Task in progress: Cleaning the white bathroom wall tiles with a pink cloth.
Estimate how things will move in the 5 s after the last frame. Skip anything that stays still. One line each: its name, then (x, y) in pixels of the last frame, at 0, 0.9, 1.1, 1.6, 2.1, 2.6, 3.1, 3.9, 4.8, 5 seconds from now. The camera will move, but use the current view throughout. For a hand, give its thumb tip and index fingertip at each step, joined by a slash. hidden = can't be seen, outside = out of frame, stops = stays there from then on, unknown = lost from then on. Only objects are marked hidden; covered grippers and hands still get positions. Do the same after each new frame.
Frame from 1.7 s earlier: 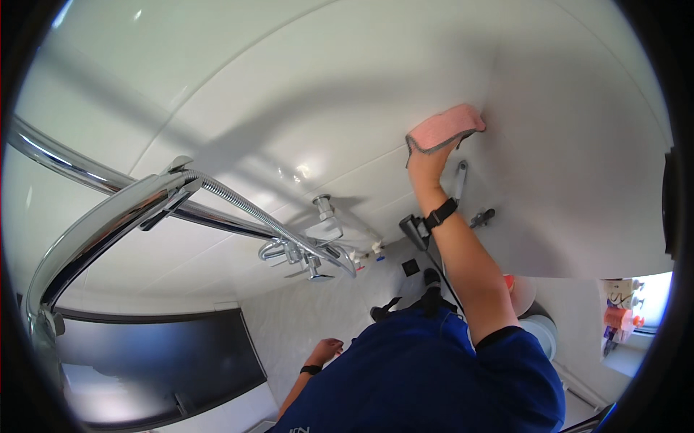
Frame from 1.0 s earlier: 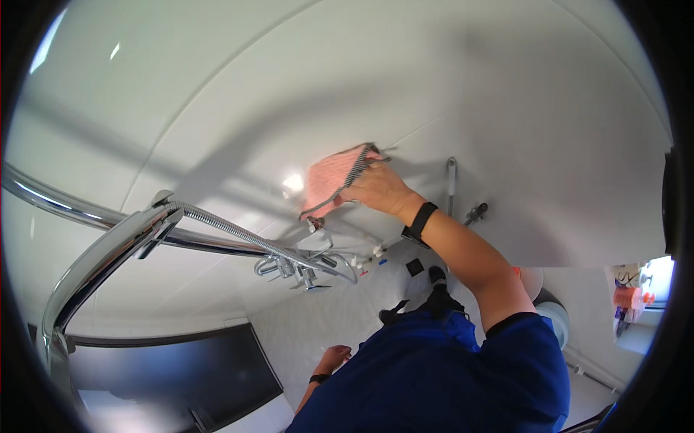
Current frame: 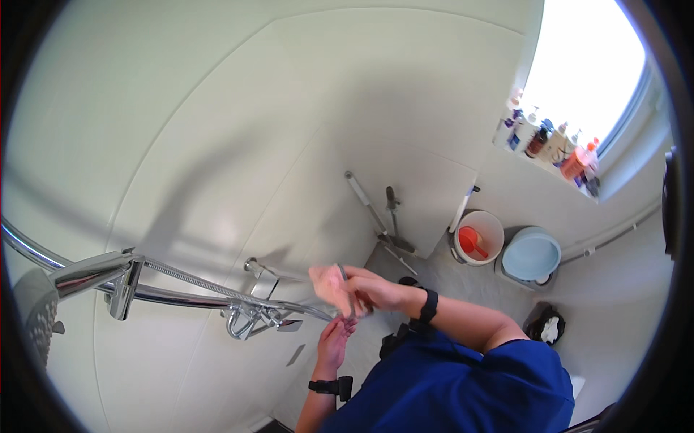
pink cloth with checkered trim: (333, 288) (409, 237) (401, 154) (422, 140) (437, 147) (424, 147) (470, 96) (451, 68) (413, 151) (431, 142)
left hand: (339, 325)/(347, 317) (426, 233)/(436, 225) (413, 156)/(413, 146) (449, 141)/(442, 126) (458, 150)/(452, 133) (448, 148)/(442, 139) (489, 133)/(479, 88) (467, 93)/(452, 51) (452, 154)/(437, 133) (472, 157)/(461, 132)
right hand: (342, 289)/(325, 284) (471, 226)/(464, 228) (487, 202)/(481, 194) (479, 174)/(483, 172) (480, 176)/(484, 175) (475, 176)/(479, 174) (483, 177)/(489, 161) (488, 179)/(487, 162) stops

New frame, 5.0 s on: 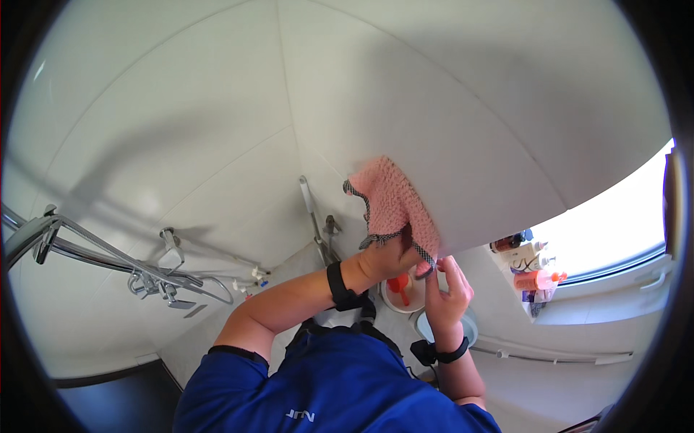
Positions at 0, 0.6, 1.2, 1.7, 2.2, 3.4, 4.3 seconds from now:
pink cloth with checkered trim: (393, 205) (385, 199) (308, 77) (365, 182) (537, 118) hidden hidden
left hand: (425, 244)/(430, 212) (421, 233)/(424, 216) (345, 99)/(344, 82) (378, 203)/(385, 181) (515, 157)/(520, 124) unknown
right hand: (433, 267)/(442, 255) (431, 265)/(440, 256) (423, 264)/(438, 245) (427, 267)/(441, 249) (425, 264)/(442, 244) (406, 254)/(427, 236) (408, 256)/(430, 237)

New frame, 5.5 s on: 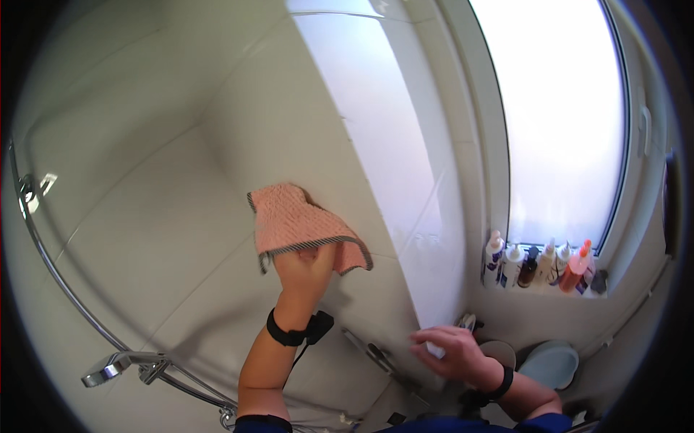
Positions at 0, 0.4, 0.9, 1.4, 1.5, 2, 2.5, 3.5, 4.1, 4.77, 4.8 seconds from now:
pink cloth with checkered trim: (301, 225) (419, 283) (489, 232) (475, 230) (478, 237) (495, 262) (405, 227) (415, 96) (346, 80) (330, 105) (329, 93)
left hand: (316, 230)/(314, 214) (425, 312)/(434, 275) (434, 321)/(453, 312) (424, 310)/(421, 291) (447, 310)/(443, 282) (458, 320)/(466, 307) (374, 308)/(365, 277) (379, 312)/(370, 277) (376, 317)/(364, 285) (372, 322)/(359, 290) (372, 322)/(360, 290)
right hand: (420, 342)/(421, 326) (433, 314)/(432, 296) (481, 225)/(479, 208) (455, 225)/(457, 221) (457, 242)/(458, 229) (475, 262)/(478, 229) (410, 217)/(375, 196) (405, 90)/(406, 58) (360, 46)/(352, 23) (336, 95)/(324, 60) (332, 73)/(320, 51)

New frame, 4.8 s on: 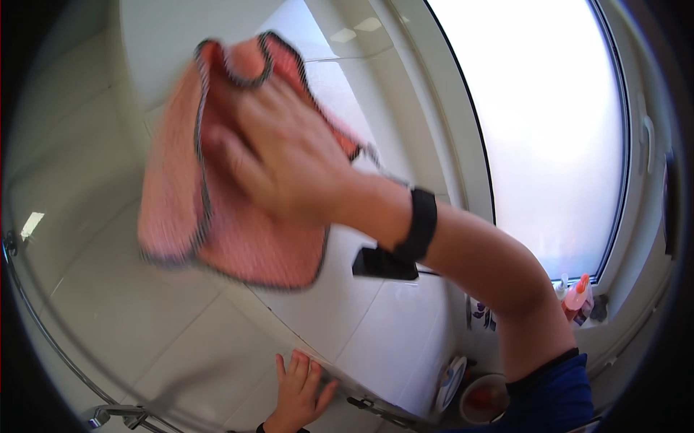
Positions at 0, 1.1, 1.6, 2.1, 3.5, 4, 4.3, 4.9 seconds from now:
pink cloth with checkered trim: (236, 168) (344, 109) (344, 330) (438, 255) (375, 302) (345, 332) (373, 363) (369, 359)
right hand: (232, 145)/(227, 113) (323, 114)/(333, 75) (336, 363)/(327, 318) (443, 237)/(423, 225) (355, 327)/(332, 323) (324, 370)/(317, 330) (348, 382)/(341, 357) (343, 379)/(338, 347)

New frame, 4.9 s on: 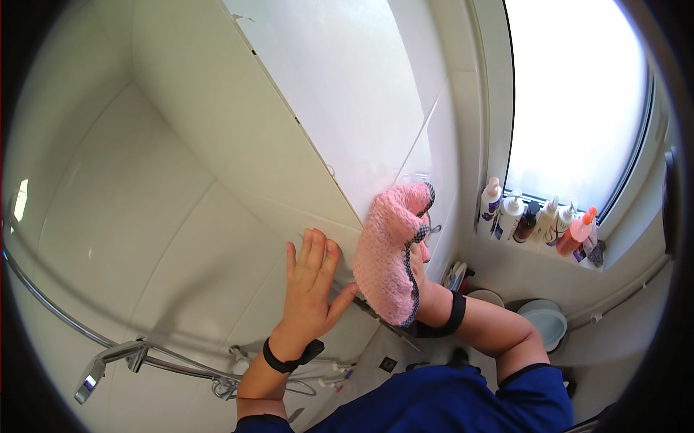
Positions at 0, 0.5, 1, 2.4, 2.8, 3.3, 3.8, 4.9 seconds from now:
pink cloth with checkered trim: (390, 249) (426, 199) (412, 212) (407, 243) (434, 268) (407, 226) (390, 343) (378, 266)
left hand: (353, 286)/(336, 242) (336, 284)/(320, 240) (324, 281)/(302, 241) (329, 278)/(315, 237) (329, 276)/(324, 235) (334, 272)/(333, 237) (370, 321)/(374, 306) (416, 283)/(421, 261)
right hand: (359, 275)/(356, 234) (397, 200)/(400, 165) (411, 213)/(408, 198) (418, 230)/(414, 222) (402, 250)/(415, 231) (363, 263)/(366, 220) (365, 349)/(360, 311) (437, 292)/(428, 262)

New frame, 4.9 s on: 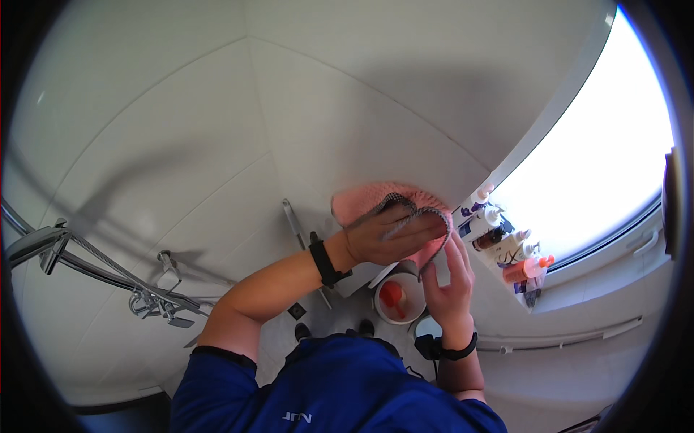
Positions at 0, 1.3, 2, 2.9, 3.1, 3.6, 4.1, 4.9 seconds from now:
pink cloth with checkered trim: (393, 211) (345, 227) (345, 224) (365, 63) outside (279, 58) (240, 254) hidden
left hand: (422, 243)/(441, 225) (344, 197)/(325, 184) (332, 212)/(316, 202) (418, 72)/(417, 17) unknown
right hand: (433, 260)/(441, 228) (435, 256)/(449, 236) (445, 256)/(456, 237) (407, 255)/(436, 220) (404, 256)/(436, 218) (406, 253)/(436, 213) (409, 271)/(414, 250) (256, 350)/(253, 343)

